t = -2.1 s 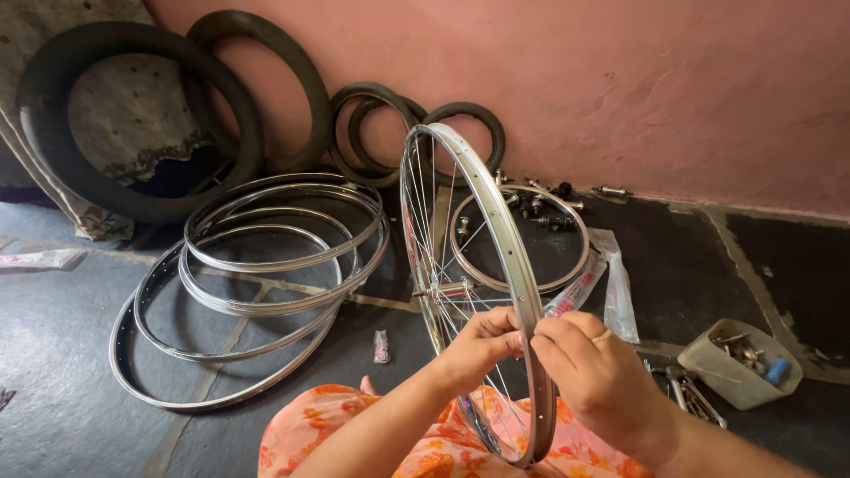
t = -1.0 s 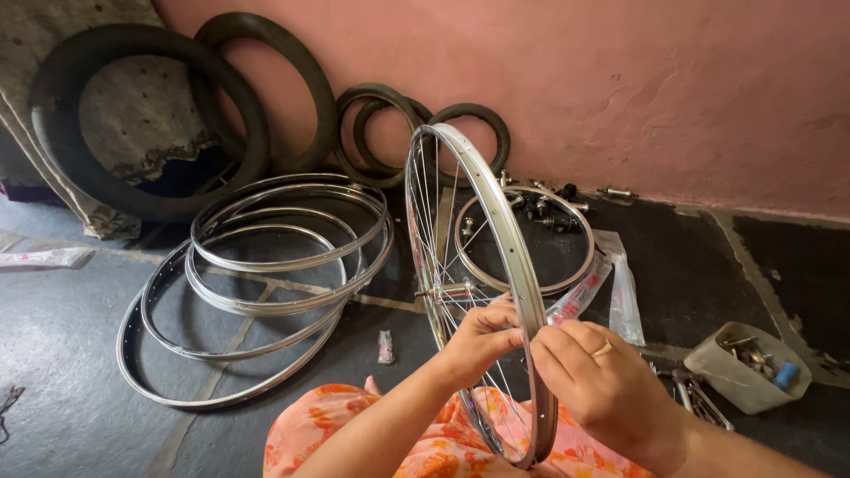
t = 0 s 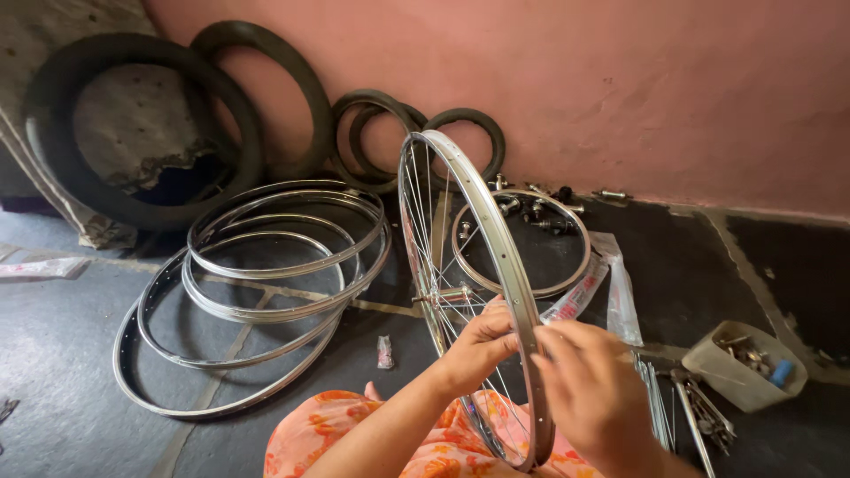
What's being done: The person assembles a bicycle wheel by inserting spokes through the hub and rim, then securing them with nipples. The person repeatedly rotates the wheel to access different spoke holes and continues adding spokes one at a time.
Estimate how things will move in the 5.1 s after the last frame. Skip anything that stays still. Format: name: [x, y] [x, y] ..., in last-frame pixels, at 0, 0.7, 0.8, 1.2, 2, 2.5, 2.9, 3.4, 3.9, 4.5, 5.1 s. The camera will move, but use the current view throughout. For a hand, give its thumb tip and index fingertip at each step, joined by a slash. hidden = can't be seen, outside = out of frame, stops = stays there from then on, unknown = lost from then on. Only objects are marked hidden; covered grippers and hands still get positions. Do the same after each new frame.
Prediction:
partly spoked silver bicycle wheel: [471, 296] [424, 278] [411, 280] [410, 279] [436, 263] [406, 257] [402, 259] [408, 262] stops
thin metal spoke: hidden hidden hidden hidden [668, 391] [586, 352] [504, 326] [487, 308] [490, 306] [479, 299] [476, 297]
left hand: [528, 340]/[540, 331] [429, 330]/[422, 283] [387, 334]/[392, 284] [356, 368]/[363, 309] [357, 307]/[359, 260] [308, 296]/[306, 253] [302, 306]/[299, 259] [305, 315]/[307, 264] [308, 318]/[309, 266] stops
right hand: [548, 366]/[553, 337] [430, 423]/[434, 374] [435, 412]/[424, 381] [644, 418]/[648, 404] [674, 421]/[686, 406] [577, 342]/[564, 334] [533, 337]/[513, 330] [513, 326]/[490, 318] [543, 338]/[521, 330] [526, 319]/[505, 312] [521, 307]/[502, 300]

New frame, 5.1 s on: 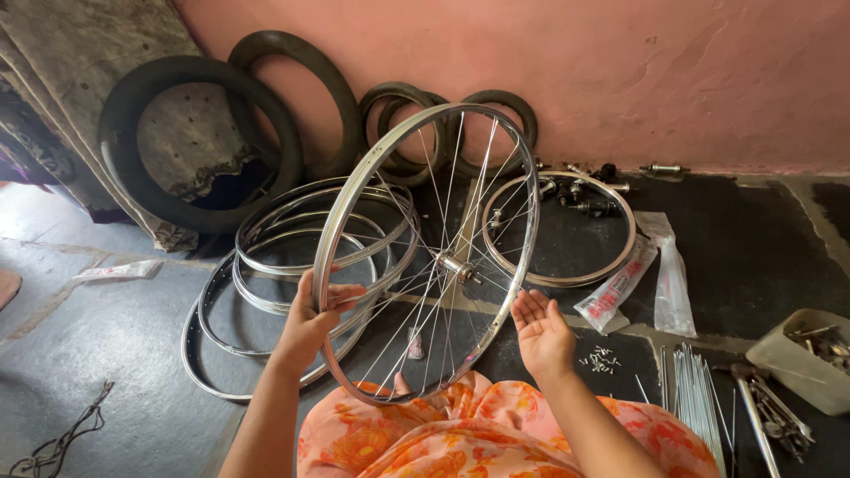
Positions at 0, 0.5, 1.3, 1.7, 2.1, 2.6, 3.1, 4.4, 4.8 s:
partly spoked silver bicycle wheel: [432, 256] [432, 257] [434, 256] [431, 257] [432, 258] [433, 257] [437, 258] [434, 278] [460, 281]
thin metal spoke: [506, 288] [519, 254] [515, 248] [498, 281] [514, 277] [522, 299] [519, 294] [458, 274] [469, 273]
left hand: [337, 317]/[335, 266] [329, 316]/[330, 263] [327, 315]/[332, 259] [328, 317]/[330, 263] [329, 317]/[331, 264] [333, 321]/[331, 268] [339, 323]/[338, 273] [394, 293]/[398, 281] [448, 261]/[453, 259]
right hand: [555, 297]/[533, 291] [550, 238]/[539, 248] [523, 228]/[519, 245] [511, 259]/[507, 277] [564, 274]/[550, 292] [588, 308]/[571, 320] [563, 292]/[550, 302] [491, 274]/[494, 268] [504, 282]/[506, 273]

